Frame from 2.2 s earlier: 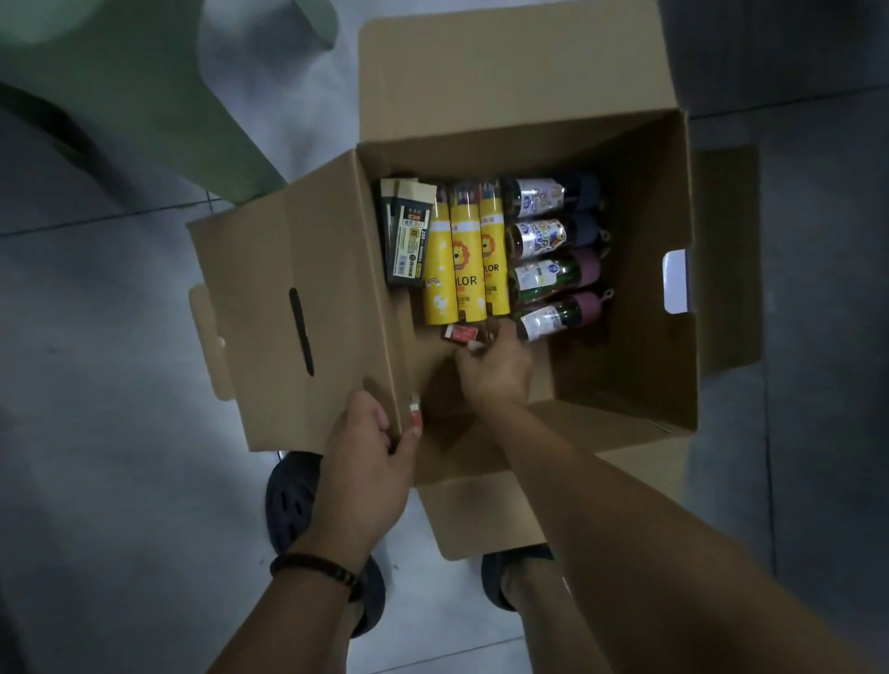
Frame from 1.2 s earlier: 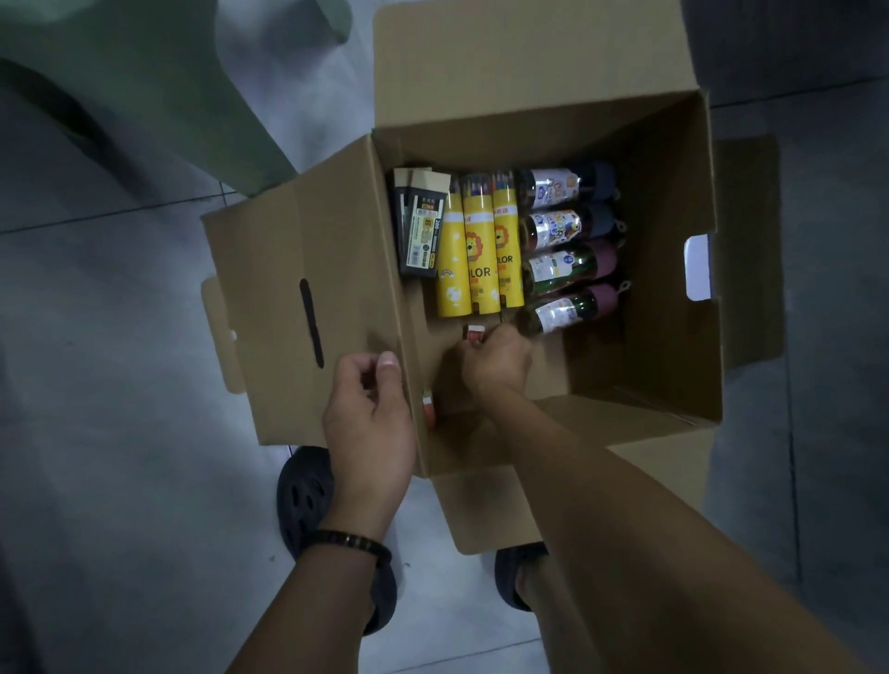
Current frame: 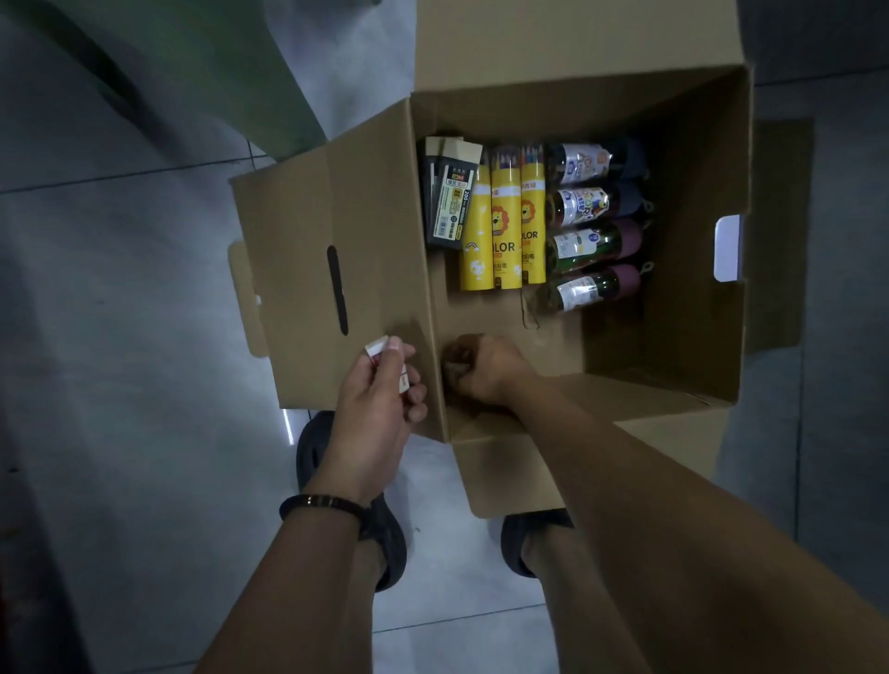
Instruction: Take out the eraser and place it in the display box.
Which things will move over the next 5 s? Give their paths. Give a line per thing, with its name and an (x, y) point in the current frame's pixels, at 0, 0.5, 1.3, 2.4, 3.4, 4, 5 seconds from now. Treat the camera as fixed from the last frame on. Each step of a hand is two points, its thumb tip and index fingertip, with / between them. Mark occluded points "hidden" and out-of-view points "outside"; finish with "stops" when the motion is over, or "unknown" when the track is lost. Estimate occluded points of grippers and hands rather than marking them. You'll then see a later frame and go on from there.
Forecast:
red and white eraser: (401, 378) (387, 392) hidden hidden hidden hidden hidden
red and white eraser: (378, 349) (363, 367) hidden hidden hidden hidden hidden
left hand: (396, 344)/(414, 356) (378, 350)/(401, 366) unknown
right hand: (450, 384)/(450, 367) (457, 366)/(463, 363) unknown

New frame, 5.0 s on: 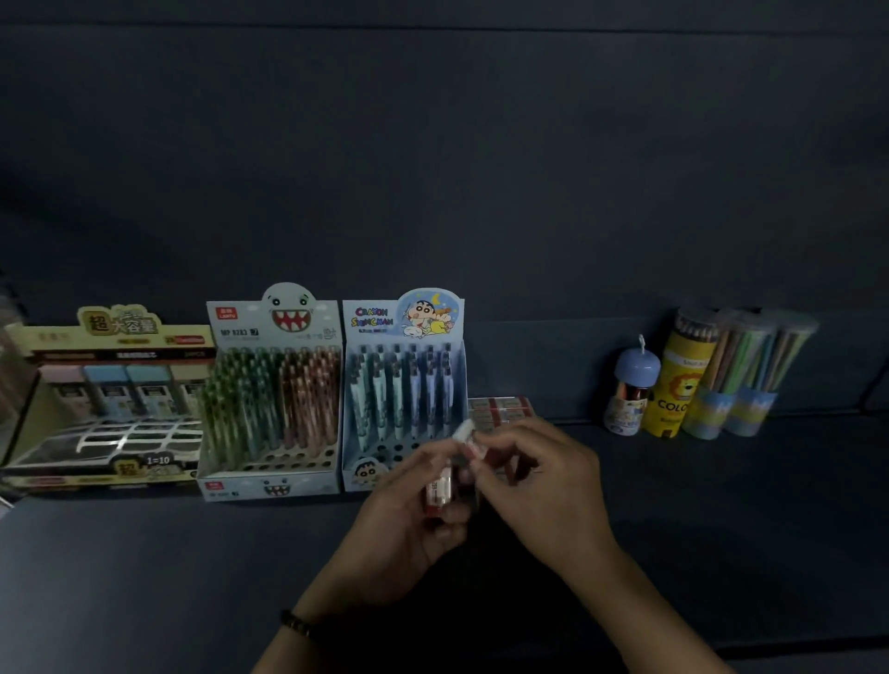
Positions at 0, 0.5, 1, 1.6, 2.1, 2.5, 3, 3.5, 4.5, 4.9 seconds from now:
red and white eraser: (439, 489) (432, 453) (447, 455) (456, 452) (531, 445) hidden hidden hidden hidden hidden
red and white eraser: hidden (412, 452) (416, 463) (426, 467) (449, 470) (456, 465) (462, 461) (504, 456) hidden hidden
left hand: (452, 460)/(473, 452) (433, 458)/(431, 421) (441, 461)/(442, 439) (443, 461)/(463, 460) (444, 465)/(456, 449) (451, 468)/(463, 456) (449, 467)/(460, 454) (472, 485)/(470, 464) (540, 558)/(551, 553) outside
right hand: (479, 460)/(480, 442) (504, 466)/(492, 462) (491, 453)/(481, 438) (455, 482)/(457, 449) (551, 461)/(543, 452) (540, 465)/(529, 459) (484, 459)/(473, 450) (520, 466)/(515, 457) (687, 655)/(678, 643) unknown

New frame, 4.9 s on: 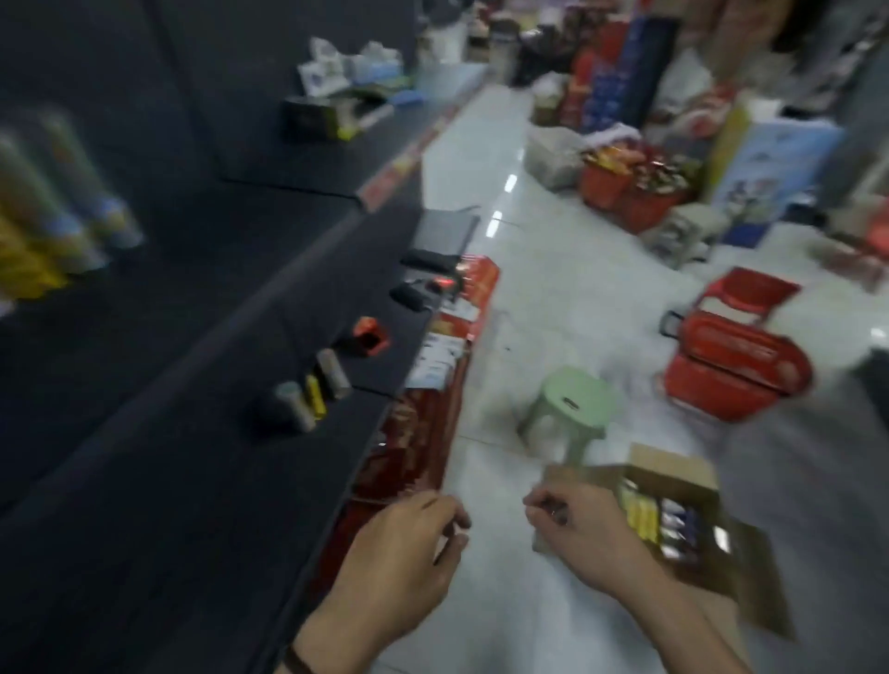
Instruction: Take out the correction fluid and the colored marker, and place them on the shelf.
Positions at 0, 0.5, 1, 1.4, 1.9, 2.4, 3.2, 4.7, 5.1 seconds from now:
pink-capped marker bottle: (678, 553) (678, 553) (678, 553) (685, 555) (675, 545) (660, 536) (729, 405) (61, 284) outside
pink-capped marker bottle: (678, 536) (678, 536) (678, 536) (678, 536) (678, 536) (680, 544) (751, 402) (143, 271) (18, 300)
left hand: (467, 532)/(466, 522) (672, 566)/(667, 568) (683, 528)/(684, 527) (675, 540)/(680, 538) (681, 531)/(678, 537) (665, 520)/(664, 531) (725, 385)/(728, 397) (65, 279)/(10, 266) outside
right hand: (526, 510)/(522, 510) (779, 587)/(776, 590) (727, 547)/(728, 549) (684, 545)/(690, 562) (682, 542)/(678, 543) (677, 531)/(683, 552) (763, 404)/(745, 396) (159, 264)/(138, 254) (34, 315)/(23, 291)

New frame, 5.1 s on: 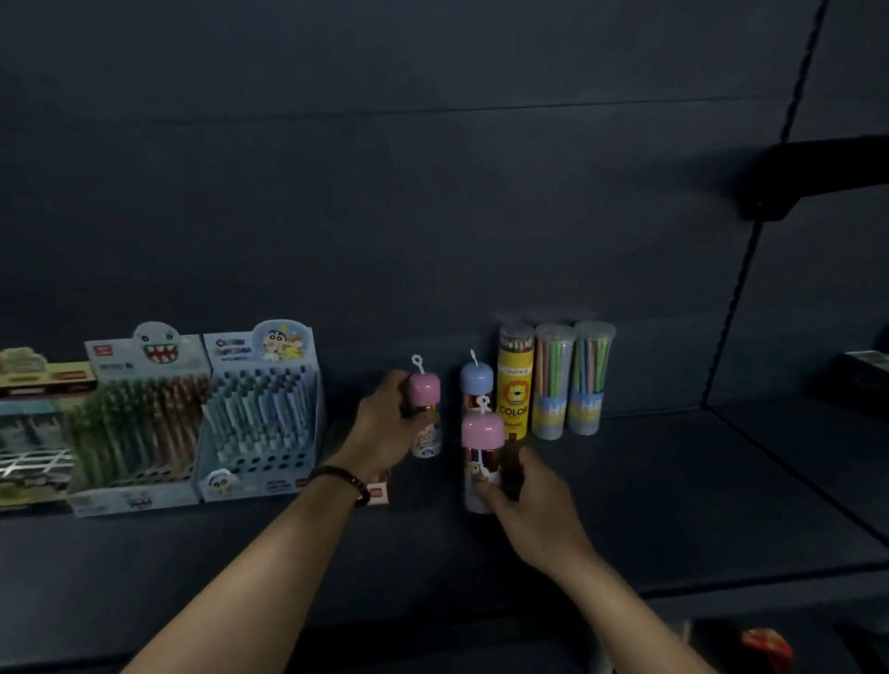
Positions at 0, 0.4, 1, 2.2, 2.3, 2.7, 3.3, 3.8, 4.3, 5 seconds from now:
pink-capped marker bottle: (425, 414) (436, 401) (434, 387) hidden hidden hidden hidden hidden hidden hidden
pink-capped marker bottle: (483, 461) (464, 448) (449, 420) hidden hidden hidden hidden hidden hidden hidden
left hand: (434, 414)/(418, 391) (445, 406)/(437, 380) (434, 435)/(434, 414) outside unknown
right hand: (482, 482)/(490, 461) (466, 471)/(473, 434) (449, 439)/(453, 431) outside unknown

